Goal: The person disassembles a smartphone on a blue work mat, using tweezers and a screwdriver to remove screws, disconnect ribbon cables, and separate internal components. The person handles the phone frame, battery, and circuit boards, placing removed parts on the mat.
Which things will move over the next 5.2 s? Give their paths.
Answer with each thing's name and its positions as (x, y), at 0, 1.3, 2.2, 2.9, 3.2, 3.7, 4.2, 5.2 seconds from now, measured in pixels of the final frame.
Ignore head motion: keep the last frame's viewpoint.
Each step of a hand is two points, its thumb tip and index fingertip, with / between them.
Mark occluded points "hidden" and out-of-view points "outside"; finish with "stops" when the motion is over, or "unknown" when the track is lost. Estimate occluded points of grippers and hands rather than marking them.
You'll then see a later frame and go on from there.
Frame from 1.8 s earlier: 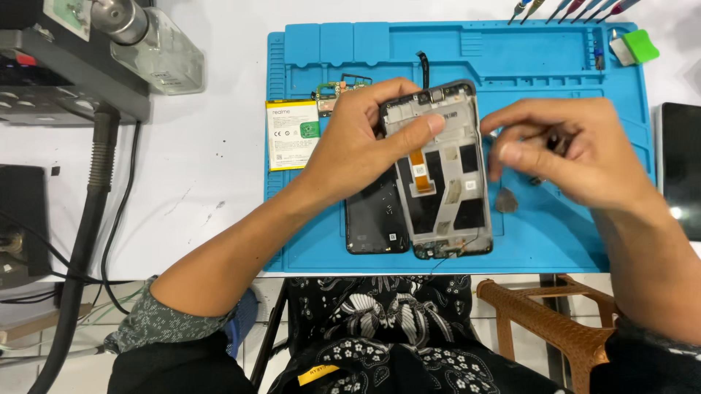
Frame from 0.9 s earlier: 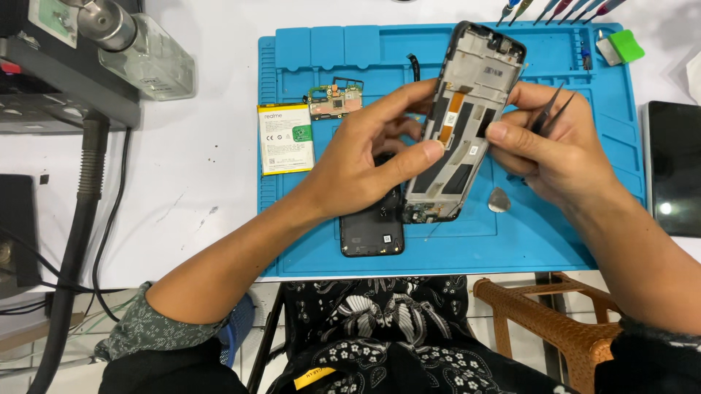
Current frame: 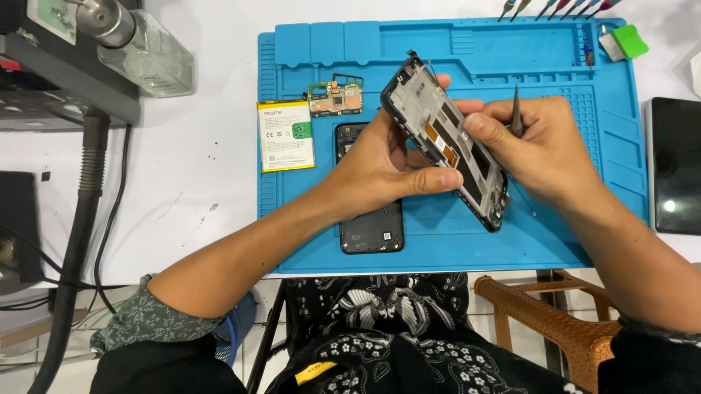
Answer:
phone frame with screen: (447, 142) (430, 118) (431, 121) (431, 122) (428, 121) (426, 125) (429, 125) (422, 120)
dark metal tweezers: (516, 120) (490, 176) (492, 175) (491, 172) (491, 177) (487, 174) (491, 143) (479, 154)
left hand: (459, 183)/(452, 88) (459, 179)/(409, 71) (458, 181)/(413, 73) (461, 181)/(413, 76) (460, 176)/(412, 79) (457, 167)/(408, 82) (456, 173)/(413, 75) (454, 170)/(397, 75)
right hand: (470, 126)/(461, 137) (478, 185)/(467, 157) (476, 187)/(467, 165) (473, 180)/(468, 157) (473, 177)/(469, 149) (465, 173)/(464, 147) (493, 157)/(481, 121) (491, 148)/(472, 135)

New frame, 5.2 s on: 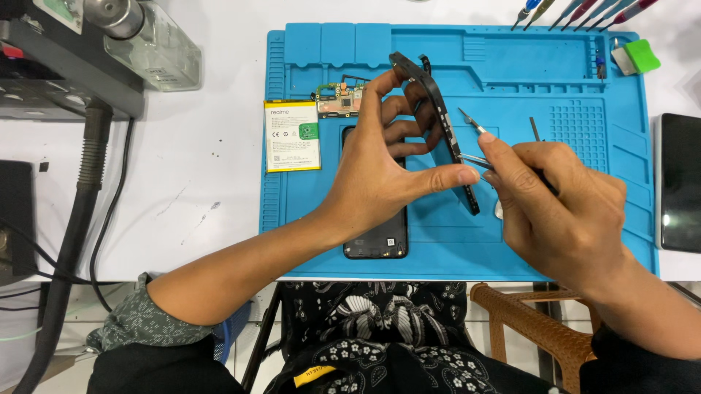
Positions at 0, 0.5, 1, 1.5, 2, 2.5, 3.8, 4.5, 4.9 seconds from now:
phone frame with screen: (438, 129) (436, 127) (441, 133) (450, 142) (455, 148) (460, 157) (421, 141) (383, 115) (377, 113)
dark metal tweezers: (493, 166) (489, 167) (490, 168) (493, 172) (495, 173) (516, 159) (531, 170) hidden hidden
small black strip: hidden hidden hidden hidden hidden (483, 153) (492, 154) (472, 94) (526, 83)
left hand: (471, 183)/(414, 82) (469, 181)/(409, 80) (474, 188)/(420, 85) (475, 194)/(435, 90) (476, 200)/(447, 99) (479, 209)/(453, 106) (431, 147)/(450, 89) (370, 99)/(439, 107) (365, 98)/(433, 105)
right hand: (506, 160)/(487, 146) (504, 165)/(485, 148) (525, 166)/(486, 160) (516, 167)/(493, 166) (530, 165)/(495, 164) (540, 157)/(520, 156) (540, 186)/(503, 177) (505, 124)/(485, 106) (580, 122)/(535, 94)

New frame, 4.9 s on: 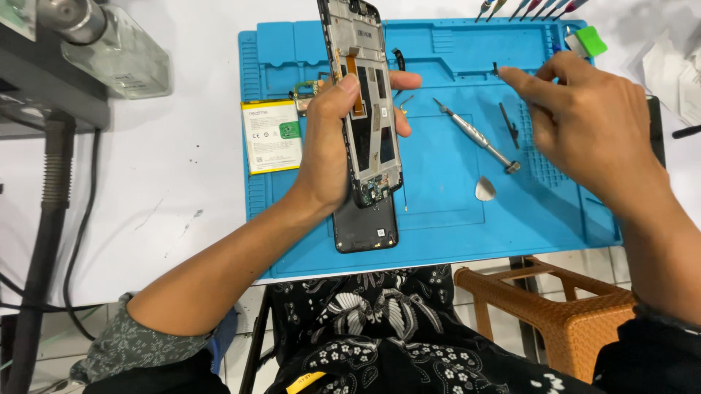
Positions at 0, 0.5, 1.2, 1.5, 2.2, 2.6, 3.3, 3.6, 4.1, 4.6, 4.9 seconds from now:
phone frame with screen: (365, 101) (382, 109) (402, 131) (421, 155) (427, 145) (367, 104) (365, 117) (363, 116) stops
dark metal tweezers: hidden hidden (504, 90) (510, 109) (558, 81) (496, 114) (462, 162) (466, 166) (463, 165) (458, 165) (456, 163)
small black strip: (495, 68) hidden hidden hidden hidden hidden (511, 117) stops
left hand: (353, 85)/(416, 90) (373, 94)/(432, 107) (403, 142)/(444, 112) (424, 167)/(470, 169) (367, 66)/(460, 134) (378, 90)/(402, 45) (354, 84)/(404, 93) (360, 93)/(405, 95) (359, 95)/(401, 96) (351, 100)/(398, 94) (351, 102)/(399, 94)
right hand: (547, 100)/(505, 77) (548, 156)/(510, 126) (488, 103)/(474, 58) (490, 121)/(490, 96) (503, 101)/(495, 98) (453, 131)/(452, 126) (447, 175)/(428, 157) (443, 175)/(430, 164) (442, 172)/(432, 166) (439, 175)/(432, 158) (439, 173)/(433, 156)

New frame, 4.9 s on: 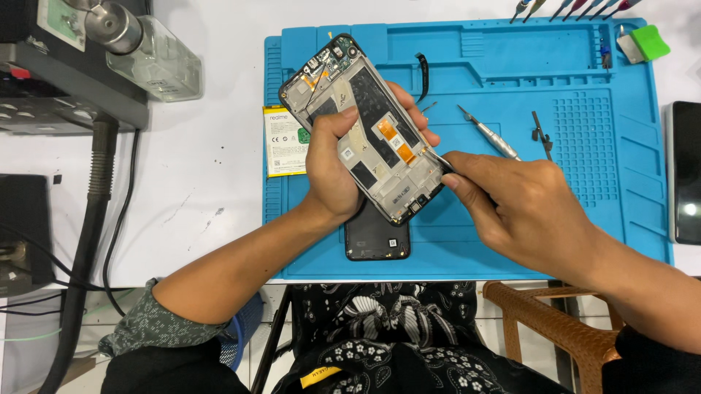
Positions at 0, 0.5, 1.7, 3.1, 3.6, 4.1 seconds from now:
phone frame with screen: (364, 129) (361, 131) (358, 132) (372, 140) (374, 143) (382, 145)
dark metal tweezers: (471, 181) (468, 180) (464, 175) (482, 165) (482, 181) (492, 171)
left hand: (357, 117)/(408, 109) (357, 122)/(407, 113) (351, 128)/(404, 112) (378, 139)/(420, 118) (382, 136)/(422, 120) (385, 118)/(431, 123)
right hand: (452, 190)/(447, 172) (452, 188)/(446, 173) (449, 192)/(460, 173) (445, 167)/(459, 154) (458, 161)/(455, 158) (458, 167)/(460, 163)

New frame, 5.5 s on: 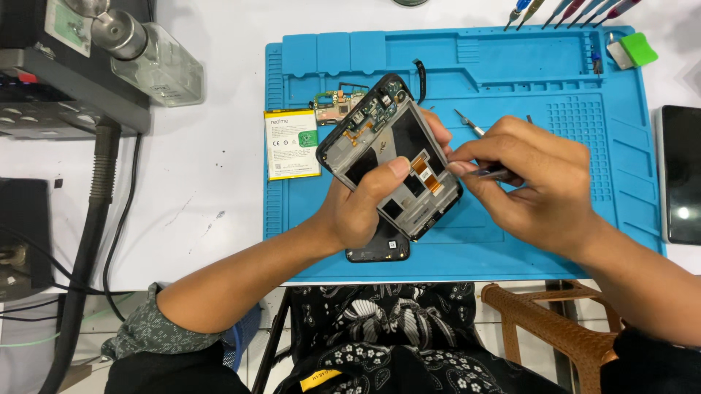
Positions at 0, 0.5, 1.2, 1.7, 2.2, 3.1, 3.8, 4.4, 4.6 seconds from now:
phone frame with screen: (390, 158) (389, 167) (394, 196) (445, 203) (435, 189) (440, 180) (441, 178) (436, 182) (436, 182)
dark metal tweezers: (493, 173) (506, 167) (530, 163) (570, 157) (560, 149) (510, 214) (523, 230) (507, 229) (502, 228)
small gold flex cable: hidden hidden hidden (503, 180) (473, 173) (473, 168) (476, 172) stops
left hand: (407, 164)/(441, 142) (402, 182)/(443, 156) (429, 212)/(456, 163) (433, 139)/(455, 141) (452, 162)/(458, 153) (442, 178)/(446, 154) (453, 198)/(452, 141) (445, 188)/(446, 147) (443, 186)/(450, 146)
right hand: (454, 168)/(460, 166) (461, 169)/(463, 177) (481, 185)/(469, 169) (510, 178)/(500, 153) (486, 146)/(497, 114) (500, 237)/(474, 200) (510, 249)/(479, 207) (489, 238)/(483, 200) (486, 235)/(480, 202)

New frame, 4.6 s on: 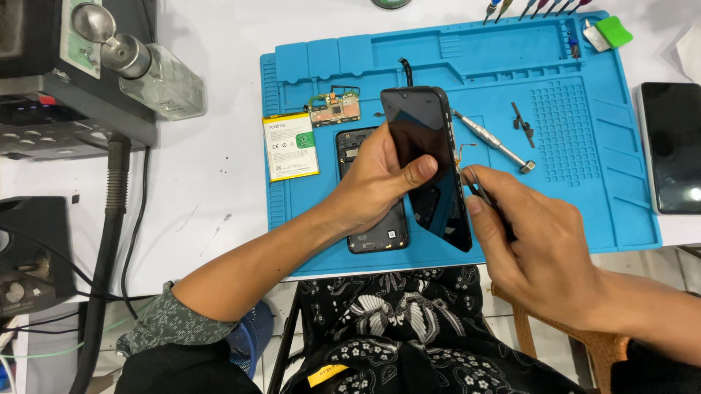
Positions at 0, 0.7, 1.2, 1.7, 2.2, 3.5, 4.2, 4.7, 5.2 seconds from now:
phone frame with screen: (427, 166) (429, 174) (427, 174) (427, 175) (398, 136) (355, 103) (412, 177) (422, 176) (421, 174)
dark metal tweezers: (491, 204) (483, 195) (478, 192) (474, 196) (511, 161) (483, 106) (517, 108) (557, 76) (534, 98)
small gold flex cable: (462, 154) (460, 155) (459, 153) (462, 162) (509, 124) (426, 109) (426, 109) hidden hidden
left hand: (432, 168)/(438, 133) (432, 170)/(437, 149) (430, 168)/(436, 154) (432, 173)/(438, 150) (402, 137)/(405, 105) (369, 86)/(364, 70) (428, 150)/(461, 150) (410, 129)/(478, 148) (405, 129)/(476, 139)
right hand: (476, 212)/(469, 182) (476, 207)/(464, 189) (486, 208)/(463, 189) (474, 212)/(465, 206) (508, 182)/(508, 163) (450, 116)/(452, 112) (463, 124)/(461, 115) (505, 66)/(488, 80) (476, 107)/(471, 107)

